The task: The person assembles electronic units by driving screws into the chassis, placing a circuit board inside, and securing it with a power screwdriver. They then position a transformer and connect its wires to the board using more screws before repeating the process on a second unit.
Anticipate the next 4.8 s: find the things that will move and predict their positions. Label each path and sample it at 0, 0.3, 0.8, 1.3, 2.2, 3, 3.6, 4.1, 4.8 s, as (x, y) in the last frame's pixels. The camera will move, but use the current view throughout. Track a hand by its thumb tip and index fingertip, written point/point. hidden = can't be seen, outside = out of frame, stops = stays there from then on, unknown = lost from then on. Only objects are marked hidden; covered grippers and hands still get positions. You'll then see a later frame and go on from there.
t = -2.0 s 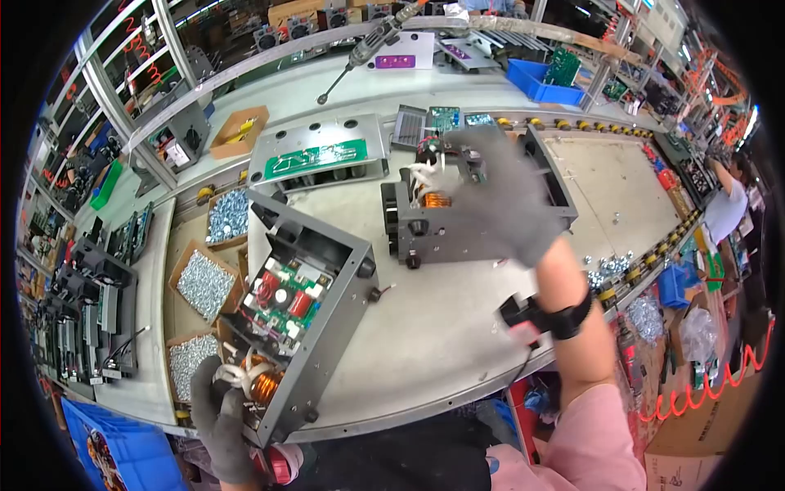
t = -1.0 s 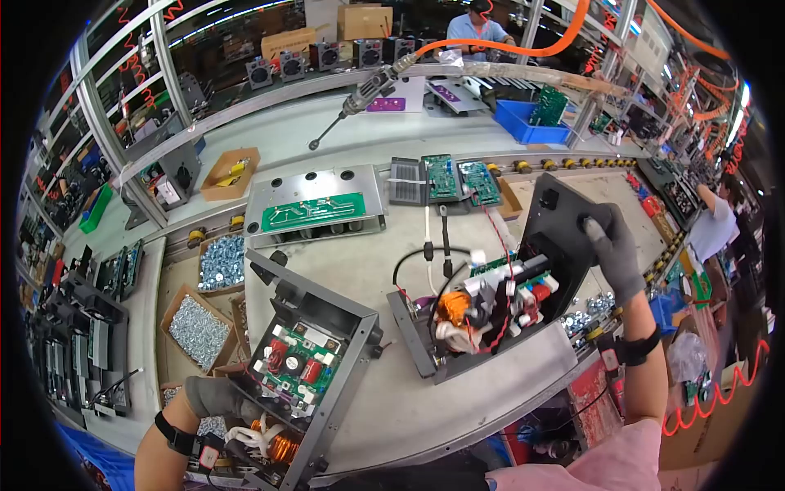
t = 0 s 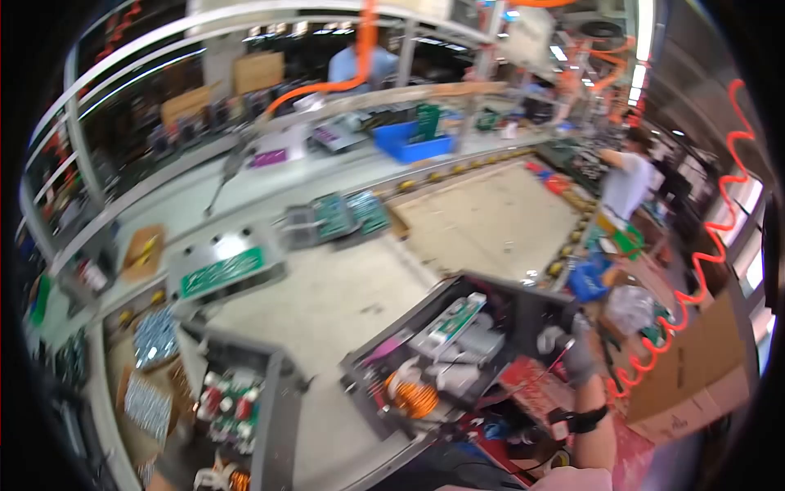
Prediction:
dark metal chassis with circuit board and copper coil: (239, 411) (234, 391) (234, 369) (283, 415) (294, 398) (301, 387) (290, 392) stops
dark metal chassis with circuit board and copper coil: (460, 350) (450, 348) (410, 296) (413, 290) (390, 292) stops
left hand: (184, 416)/(219, 394) (193, 419)/(210, 401) (238, 424)/(203, 383) (299, 476)/(275, 435) (182, 433)/(174, 421) (247, 450)/(226, 430) (247, 483)/(245, 474) (231, 472)/(232, 468) (191, 465)/(182, 452)
right hand: (549, 331)/(552, 310) (536, 326)/(537, 320) (486, 307)/(490, 303) (484, 321)/(496, 299) (406, 370)/(451, 326) (226, 394)/(226, 389) (217, 396)/(219, 393) (210, 396)/(208, 390) (256, 440)/(221, 444)

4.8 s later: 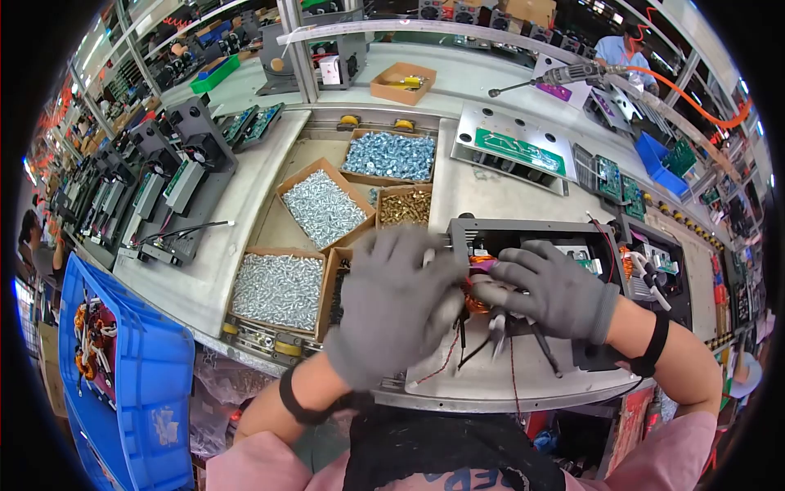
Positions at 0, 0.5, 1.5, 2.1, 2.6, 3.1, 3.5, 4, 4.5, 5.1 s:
dark metal chassis with circuit board and copper coil: (537, 288) (543, 274) (545, 277) (539, 279) stops
dark metal chassis with circuit board and copper coil: (656, 273) (656, 273) (656, 273) (666, 267) (665, 276) (674, 275) (663, 267) stops
left hand: (456, 297)/(457, 276) (499, 274)/(476, 257) (534, 244)/(534, 228) (636, 225)/(632, 216) (633, 241)/(639, 216) (634, 241)/(646, 232) (641, 252)/(632, 245) (633, 264)/(628, 241) unknown
right hand: (514, 310)/(480, 292) (543, 342)/(532, 323) (676, 223)/(676, 206) (667, 265)/(663, 252) (640, 247)/(639, 238) (648, 304)/(643, 286) (674, 255)/(671, 253) (683, 238)/(691, 217) (649, 406)/(662, 411) (644, 409)/(661, 405)

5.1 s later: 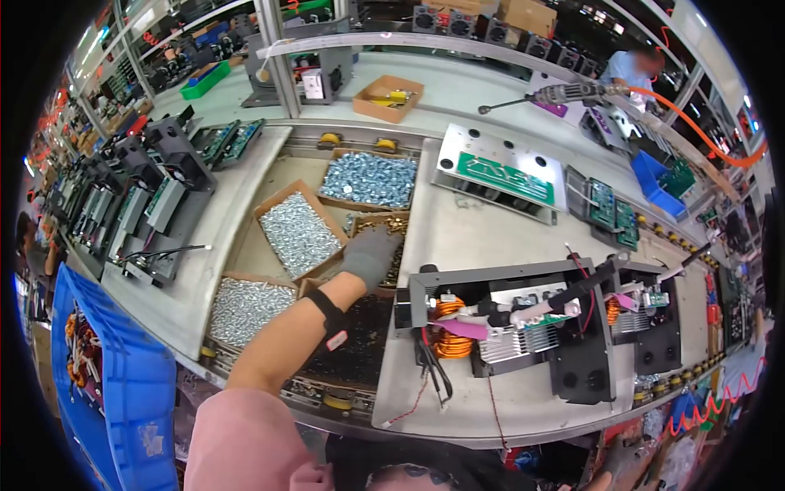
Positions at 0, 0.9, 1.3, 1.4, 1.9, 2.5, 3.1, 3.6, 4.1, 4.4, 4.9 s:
red pneumatic screwdriver: hidden hidden hidden hidden hidden (677, 460) (601, 471) (612, 408) (616, 388) (613, 298) (592, 223)
left hand: (384, 248)/(394, 240) (374, 239)/(382, 231) (377, 201)/(380, 195) (386, 186)/(390, 181) (407, 184)/(410, 176) (360, 172)/(373, 172) (485, 386)/(496, 393) (497, 359)/(504, 338) (473, 322)/(474, 314) (482, 310)/(479, 300) (478, 309)/(484, 298)

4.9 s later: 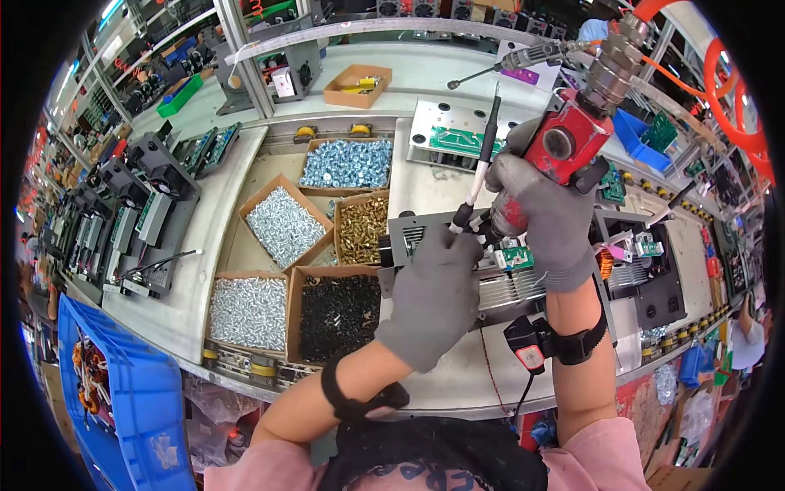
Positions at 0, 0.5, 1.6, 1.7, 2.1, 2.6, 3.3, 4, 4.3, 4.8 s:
red pneumatic screwdriver: (554, 157) (709, 346) (707, 263) (707, 260) (707, 233) (689, 193) (725, 266) (674, 338) (613, 317) (687, 368)
small brass screws: hidden hidden hidden hidden hidden hidden hidden (347, 234) (363, 256) (507, 291)
left hand: (461, 267)/(466, 256) (537, 264)/(544, 264) (629, 246)/(635, 231) (630, 244)/(643, 230) (620, 247)/(619, 235) (619, 240)/(614, 231) (353, 246)/(357, 240) (334, 207)/(353, 211) (358, 225)/(381, 222) (510, 283)/(520, 261)
right hand: (504, 167)/(512, 139) (722, 352)/(739, 283) (690, 245)/(704, 236) (690, 244)/(704, 235) (693, 218)/(702, 205) (675, 186)/(678, 176) (741, 257)/(740, 243) (731, 349)/(739, 283) (674, 383)/(699, 295) (679, 425)/(731, 342)

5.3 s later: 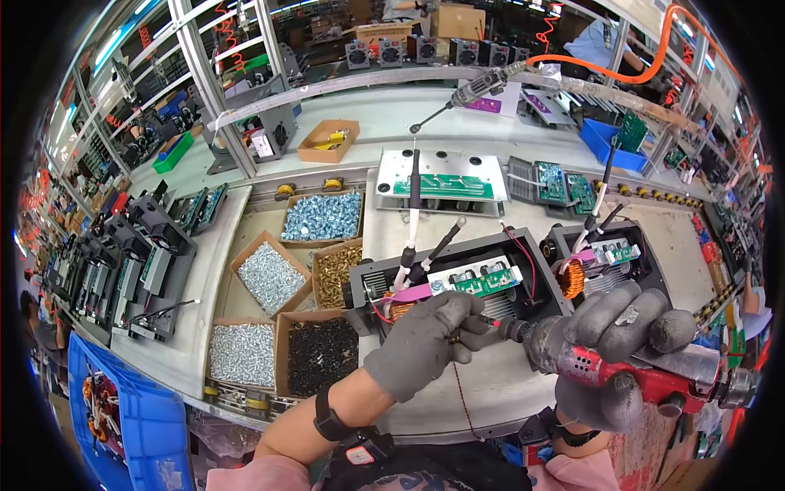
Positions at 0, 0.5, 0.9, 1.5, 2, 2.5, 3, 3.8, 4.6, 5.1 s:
red pneumatic screwdriver: (607, 365) (575, 364) (612, 237) (572, 188) (562, 223) (533, 268) (510, 217) (493, 330) (560, 370) (614, 186)
small brass screws: (460, 334) (463, 321) hidden hidden hidden hidden hidden (396, 269) (409, 292) (431, 168)
left hand: (469, 305)/(480, 311) (454, 287)/(467, 321) (396, 296)/(418, 291) (433, 276)/(431, 256) (442, 263)/(417, 254) (443, 263)/(425, 252) (423, 273)/(412, 251) (393, 235)/(410, 229) (443, 264)/(462, 270) (437, 179)/(424, 183)
right hand: (614, 395)/(659, 328) (560, 381)/(630, 331) (632, 197)/(638, 165) (591, 148)/(571, 146) (557, 200)/(561, 169) (513, 310)/(526, 235) (469, 232)/(474, 185) (489, 356)/(557, 193) (531, 414)/(650, 317) (635, 181)/(670, 98)

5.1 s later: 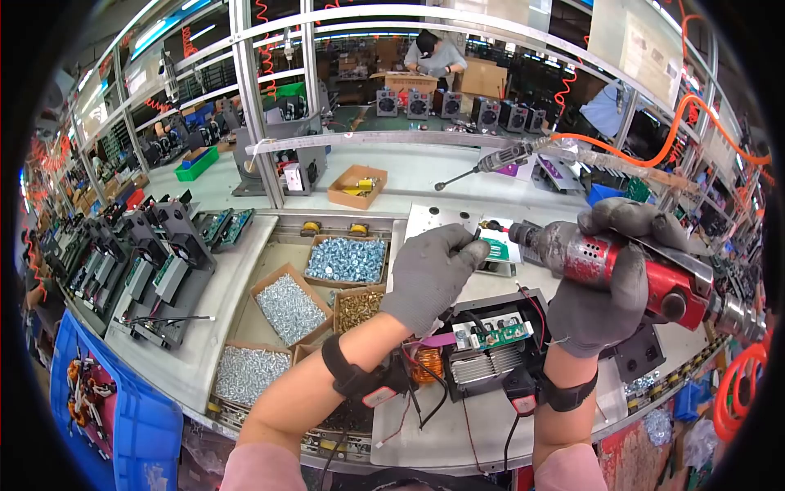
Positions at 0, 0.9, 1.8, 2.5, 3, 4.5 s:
dark metal chassis with circuit board and copper coil: (478, 344) (478, 344) (478, 344) (455, 345) (422, 343) (405, 345)
red pneumatic screwdriver: (619, 270) (593, 265) (567, 257) (543, 262) (457, 267) (413, 296)
left hand: (482, 245)/(467, 247) (489, 328)/(478, 320) (478, 312)/(472, 311) (416, 316)/(415, 309) (377, 309)/(374, 308) (364, 306)/(359, 306)
right hand: (632, 268)/(661, 215) (570, 260)/(579, 228) (540, 256)/(547, 237) (512, 268)/(516, 239) (424, 268)/(432, 225) (373, 299)/(384, 254)

